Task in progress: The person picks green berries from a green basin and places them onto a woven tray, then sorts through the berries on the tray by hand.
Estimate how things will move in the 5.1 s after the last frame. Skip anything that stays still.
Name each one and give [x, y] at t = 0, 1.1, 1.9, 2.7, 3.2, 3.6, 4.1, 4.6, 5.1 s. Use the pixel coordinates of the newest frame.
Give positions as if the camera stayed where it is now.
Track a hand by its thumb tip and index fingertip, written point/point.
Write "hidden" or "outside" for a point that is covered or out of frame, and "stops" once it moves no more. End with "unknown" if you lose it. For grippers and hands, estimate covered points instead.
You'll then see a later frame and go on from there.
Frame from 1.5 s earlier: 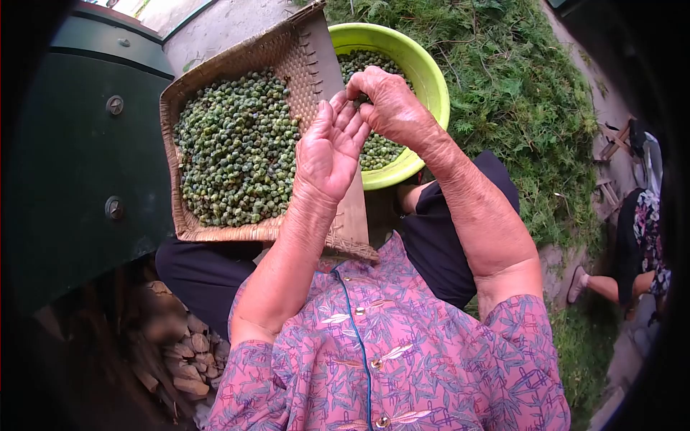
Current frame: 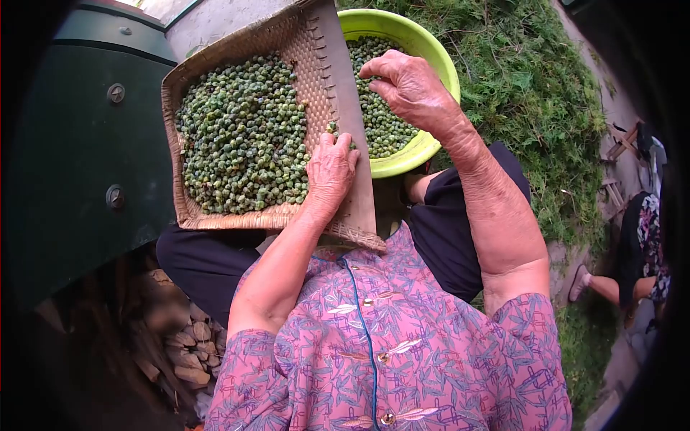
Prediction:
small green berry: hidden hidden hidden hidden hidden hidden [308, 158] [274, 187] [250, 212]
left hand: [354, 157]/[345, 141] [335, 142]/[337, 130] [307, 203]/[296, 183] [316, 180]/[309, 167] [316, 169]/[315, 163] [312, 168]/[317, 162] [310, 164]/[306, 151] [274, 193]/[271, 183] [247, 219]/[248, 204]
right hand: [371, 84]/[362, 73] [367, 80]/[360, 70] [367, 79]/[361, 67] [364, 86]/[358, 74] [362, 90]/[355, 78] [359, 94]/[353, 81] [333, 135]/[328, 126] [278, 187]/[279, 182] [275, 252]/[278, 245]

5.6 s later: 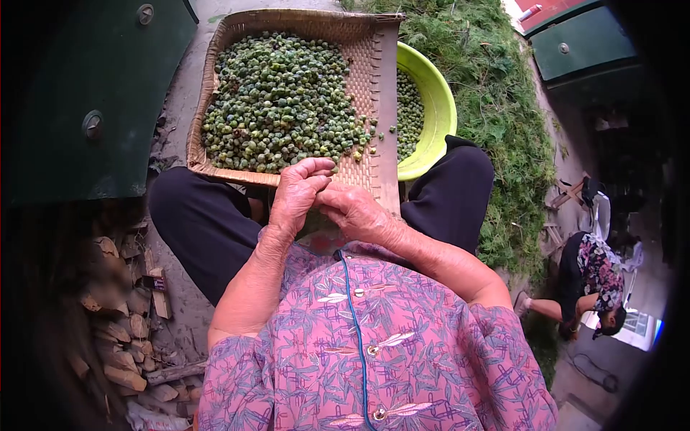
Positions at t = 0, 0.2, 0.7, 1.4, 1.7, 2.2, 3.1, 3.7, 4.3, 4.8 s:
left hand: [325, 179]/[331, 164] [319, 171]/[325, 158] [297, 160]/[297, 147] [297, 156]/[298, 146] [313, 153]/[311, 143] [307, 158]/[309, 149] [315, 172]/[319, 161] [254, 143]/[251, 130] [253, 140]/[255, 130] [247, 140]/[250, 129]
right hand: [324, 210]/[315, 203] [338, 184]/[334, 177] [328, 152]/[326, 151] [321, 130]/[323, 129] [323, 148]/[323, 145] [331, 145]/[328, 144] [341, 207]/[329, 207] [324, 159]/[314, 150] [309, 172]/[307, 170] [304, 175]/[306, 174]

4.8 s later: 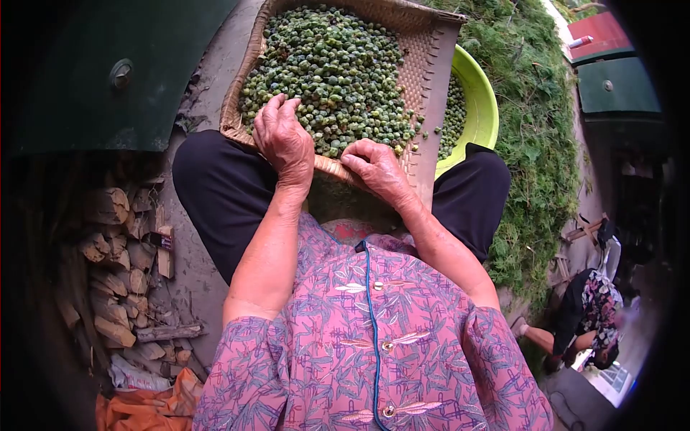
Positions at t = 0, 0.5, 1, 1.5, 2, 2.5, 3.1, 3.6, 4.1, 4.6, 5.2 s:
handful of green berries: hidden hidden hidden hidden hidden hidden hidden [420, 105] [453, 97] [446, 103] [447, 112]
left hand: [290, 112]/[296, 102] [287, 111]/[292, 100] [288, 112]/[294, 101] [308, 125]/[315, 114] [350, 138]/[349, 128] [322, 115]/[321, 104] stops
right hand: [345, 160]/[346, 159] [340, 182]/[343, 179] [339, 162]/[340, 155] [340, 139]/[342, 136] [360, 141]/[359, 138] [364, 199]/[357, 195] [373, 100]/[380, 82] [386, 158]/[385, 141] [387, 120]/[393, 100] [392, 122]/[389, 108] [378, 116]/[381, 113]

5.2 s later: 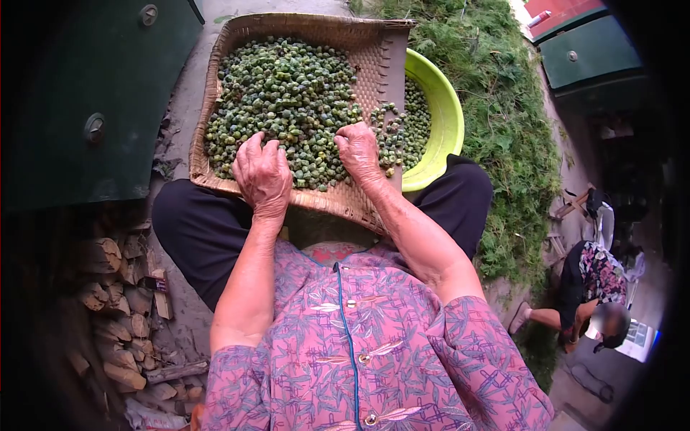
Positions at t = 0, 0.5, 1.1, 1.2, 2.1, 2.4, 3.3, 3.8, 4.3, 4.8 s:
handful of green berries: [388, 131] [388, 131] [388, 131] [388, 131] [388, 131] [393, 116] [388, 105] [385, 105] [386, 112] [382, 106]
left hand: [280, 151]/[274, 141] [306, 159]/[294, 140] [307, 173]/[309, 155] [309, 173]/[312, 152] [303, 163]/[300, 145] [301, 162]/[298, 145] stops
right hand: [336, 139]/[339, 136] [326, 151]/[327, 151] [328, 219]/[327, 214] [328, 240]/[323, 232] [373, 158]/[368, 140] [373, 149]/[368, 139] [386, 118]/[382, 114] [380, 120]/[374, 114] [386, 118]/[386, 116] [375, 121]/[375, 118]

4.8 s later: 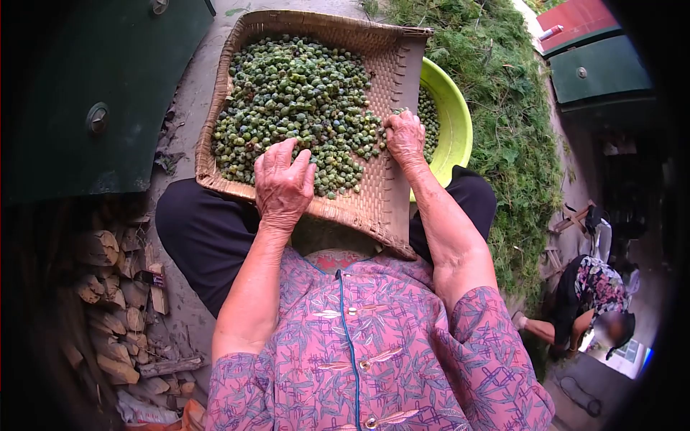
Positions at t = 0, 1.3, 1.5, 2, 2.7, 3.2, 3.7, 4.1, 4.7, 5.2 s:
handful of green berries: [398, 116] [401, 134] [401, 134] [402, 125] hidden hidden hidden hidden hidden hidden
left hand: [311, 166]/[306, 151] [315, 172]/[321, 153] [299, 160]/[304, 143] [294, 159]/[299, 142] [297, 156]/[301, 140] [296, 160]/[299, 143] stops
right hand: [387, 130]/[387, 126] [330, 254]/[330, 247] [340, 194]/[326, 184] [372, 133]/[363, 110] [345, 103]/[347, 92] [386, 159]/[381, 143] [368, 146]/[367, 138] [373, 136]/[372, 128] [358, 137]/[355, 118] [384, 148]/[388, 131]

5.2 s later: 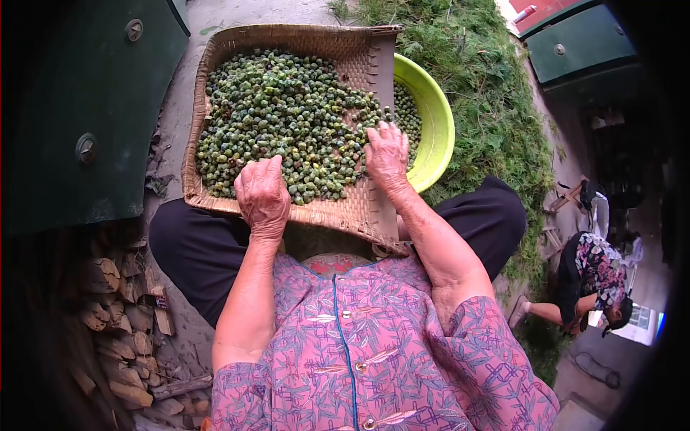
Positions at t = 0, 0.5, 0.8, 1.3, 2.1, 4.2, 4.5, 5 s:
right hand: [364, 149]/[366, 131] [355, 160]/[350, 149] [377, 132]/[374, 119] [321, 121]/[322, 99] [380, 156]/[373, 147] [323, 183]/[320, 155] [351, 162]/[351, 140] [347, 168]/[345, 152]

